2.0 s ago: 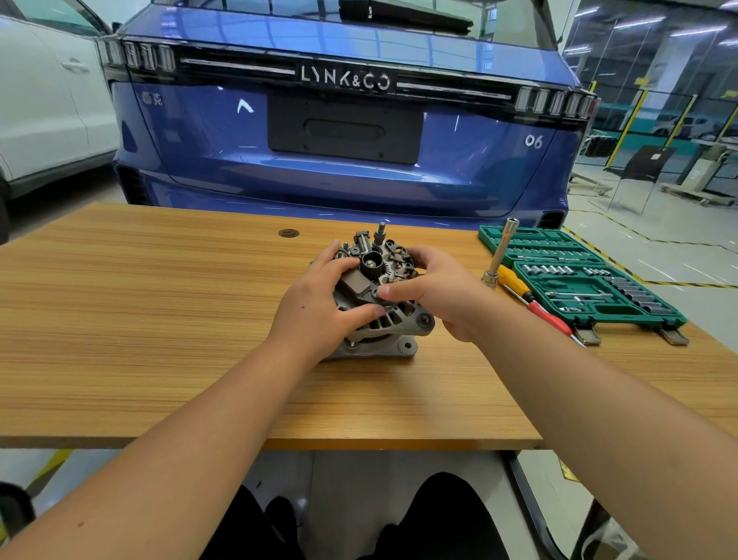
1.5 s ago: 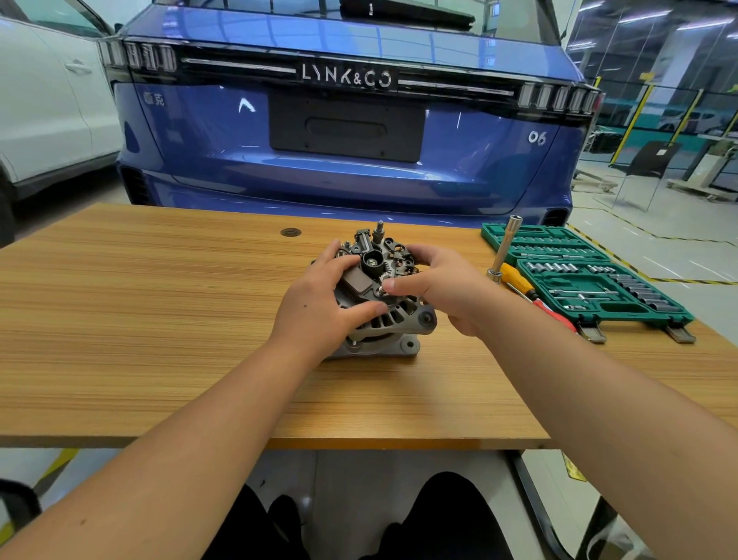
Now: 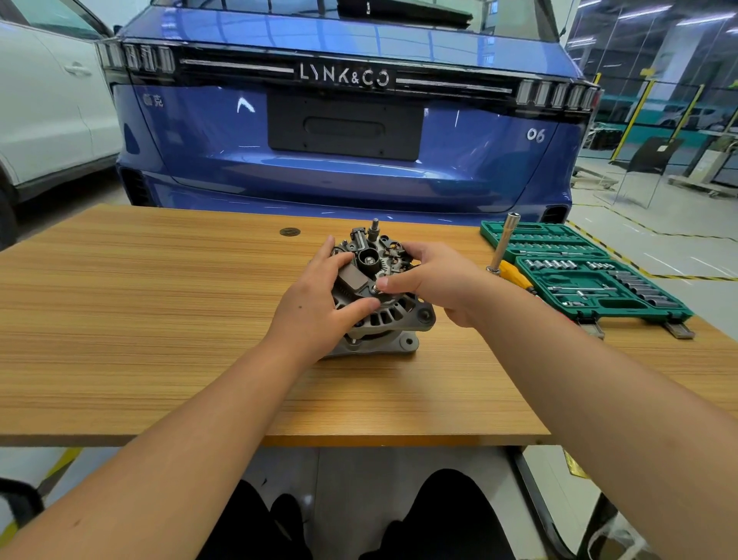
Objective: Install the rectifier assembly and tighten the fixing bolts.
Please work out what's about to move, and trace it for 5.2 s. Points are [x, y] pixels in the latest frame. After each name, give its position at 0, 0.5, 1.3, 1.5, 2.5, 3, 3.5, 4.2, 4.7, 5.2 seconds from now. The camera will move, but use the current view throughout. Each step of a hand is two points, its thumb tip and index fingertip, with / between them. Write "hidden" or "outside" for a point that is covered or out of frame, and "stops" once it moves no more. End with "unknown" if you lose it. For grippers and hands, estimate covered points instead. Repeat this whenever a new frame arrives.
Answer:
silver car alternator: [374, 298] [374, 299] [369, 298] [368, 299] [366, 301] [362, 300] stops
left hand: [375, 300]/[349, 247] [375, 302]/[355, 250] [366, 282]/[354, 243] [366, 291]/[353, 246] [363, 297]/[351, 248] [366, 297]/[350, 248] [362, 297]/[348, 248] [374, 299]/[346, 245] stops
right hand: [377, 288]/[383, 256] [373, 283]/[397, 241] [366, 267]/[395, 243] [364, 276]/[398, 244] [361, 287]/[385, 256] [363, 271]/[361, 271] [362, 283]/[359, 274] [374, 292]/[371, 270] [381, 292]/[377, 278] [359, 281]/[360, 273]

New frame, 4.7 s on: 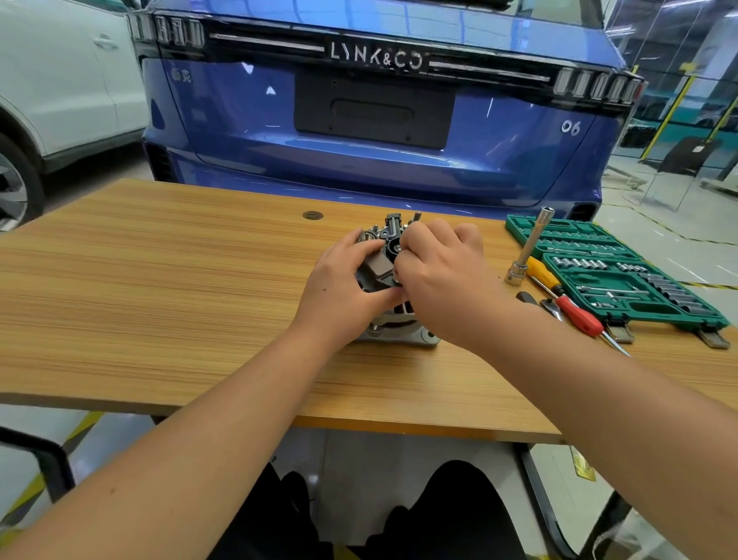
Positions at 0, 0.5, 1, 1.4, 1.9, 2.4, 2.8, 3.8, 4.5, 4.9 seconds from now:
left hand: [405, 287]/[380, 234] [408, 289]/[387, 240] [406, 291]/[384, 238] [407, 291]/[385, 240] [400, 291]/[388, 243] [409, 287]/[394, 246] stops
right hand: [411, 280]/[408, 266] [389, 268]/[391, 260] [422, 247]/[419, 251] [431, 246]/[422, 249] [431, 244]/[421, 245] [439, 227]/[429, 228] [428, 234]/[421, 237] [423, 224]/[418, 229] stops

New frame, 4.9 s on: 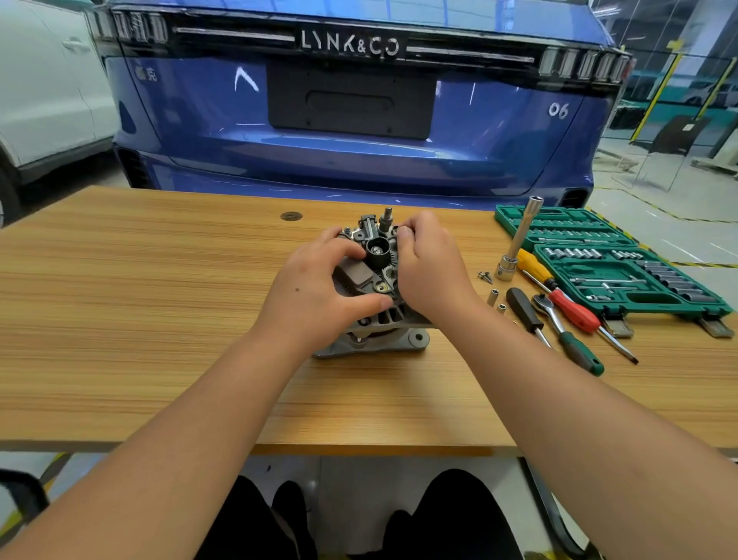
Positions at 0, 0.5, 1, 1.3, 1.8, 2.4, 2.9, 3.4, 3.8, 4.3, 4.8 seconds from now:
left hand: [391, 298]/[368, 250] [384, 304]/[366, 254] [383, 301]/[361, 244] [381, 298]/[358, 243] [382, 304]/[349, 231] [376, 298]/[346, 234] [377, 301]/[344, 233] [377, 301]/[344, 233] [389, 300]/[350, 237] [340, 221]/[354, 227] [339, 235]/[348, 226]
right hand: [401, 225]/[396, 232] [398, 223]/[392, 230] [400, 226]/[398, 235] [373, 263]/[375, 264] [375, 288]/[378, 265] [366, 278]/[368, 275] [365, 284]/[398, 237] [367, 282]/[393, 224] [380, 261]/[405, 224] [496, 271]/[495, 272] [480, 282]/[478, 276]

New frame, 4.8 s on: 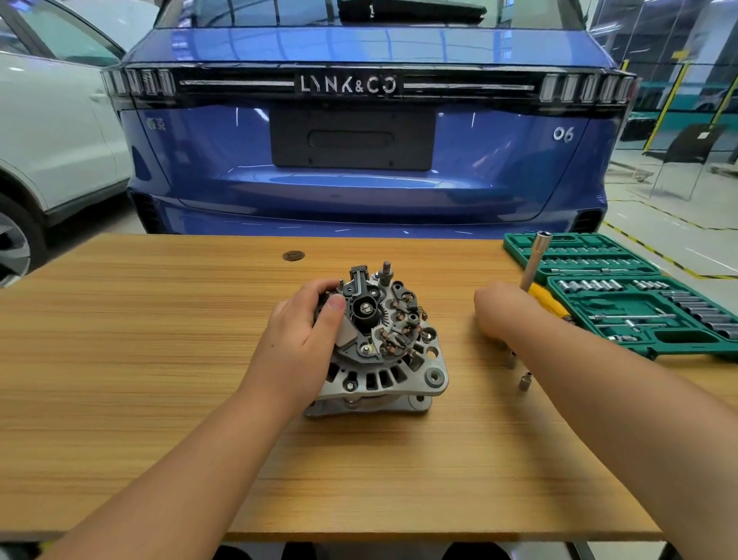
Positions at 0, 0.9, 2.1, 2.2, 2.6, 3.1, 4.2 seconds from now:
small metal bolt: hidden hidden [426, 281] [402, 281] [353, 271] [335, 285] [341, 290]
left hand: [330, 293]/[341, 280] [327, 292]/[345, 279] [340, 320]/[336, 270] [339, 319]/[333, 271] [352, 318]/[336, 282] [351, 316]/[337, 280] [355, 312]/[331, 270]
right hand: [490, 321]/[487, 315] [453, 322]/[450, 326] [425, 268]/[426, 258] [402, 270]/[405, 261] [366, 257]/[351, 251] [348, 276]/[332, 272] [353, 280]/[345, 272]

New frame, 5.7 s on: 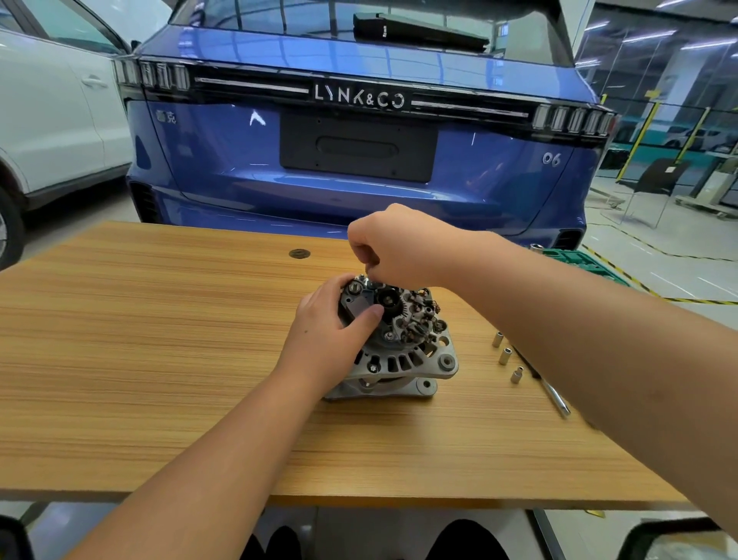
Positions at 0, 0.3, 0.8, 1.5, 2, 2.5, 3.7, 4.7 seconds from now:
silver car alternator: [390, 341] [389, 341] [388, 341] [387, 342] [392, 342] [402, 343] [405, 342] [395, 340]
small metal bolt: [368, 278] [365, 278] [366, 278] [367, 279] [370, 281] [379, 284] [381, 289] hidden
left hand: [375, 302]/[357, 268] [380, 303]/[360, 268] [398, 321]/[360, 271] [386, 328]/[362, 272] [398, 331]/[363, 276] [423, 344]/[370, 283] [389, 347]/[369, 286] [395, 296]/[368, 261]
right hand: [372, 263]/[366, 262] [373, 263]/[369, 259] [377, 264]/[367, 258] [373, 266]/[370, 262] [373, 268]/[376, 263] [384, 274]/[392, 276] [378, 283]/[384, 274] [449, 334]/[456, 340]

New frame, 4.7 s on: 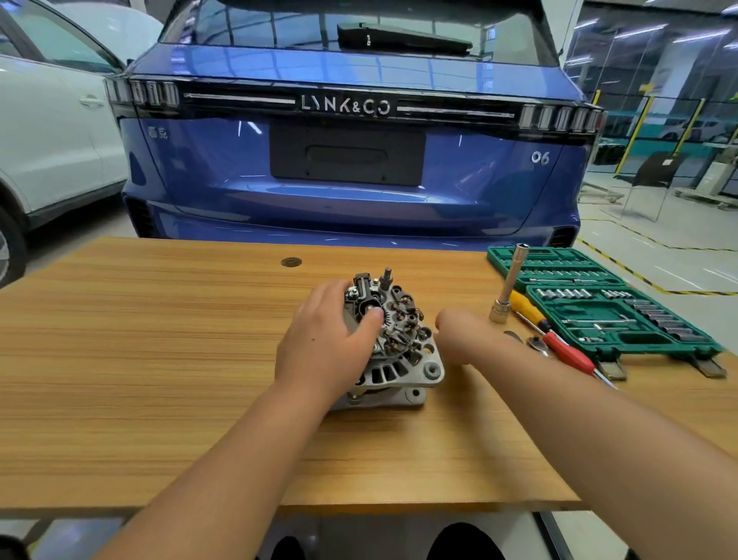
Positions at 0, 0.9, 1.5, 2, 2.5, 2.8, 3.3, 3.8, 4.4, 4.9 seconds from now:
left hand: [375, 302]/[350, 268] [394, 315]/[356, 276] [393, 319]/[336, 265] [393, 318]/[339, 270] [390, 317]/[338, 271] [390, 314]/[340, 272] [386, 311]/[340, 273] [385, 312]/[341, 276] [388, 314]/[341, 276] [380, 302]/[339, 272]
right hand: [438, 337]/[445, 343] [401, 274]/[393, 269] [391, 286]/[392, 282] [392, 286]/[390, 283] [389, 282]/[388, 282] [395, 282]/[394, 285] [399, 273]/[390, 281] [392, 277]/[387, 282] [392, 284]/[389, 283] [390, 285]/[394, 281]

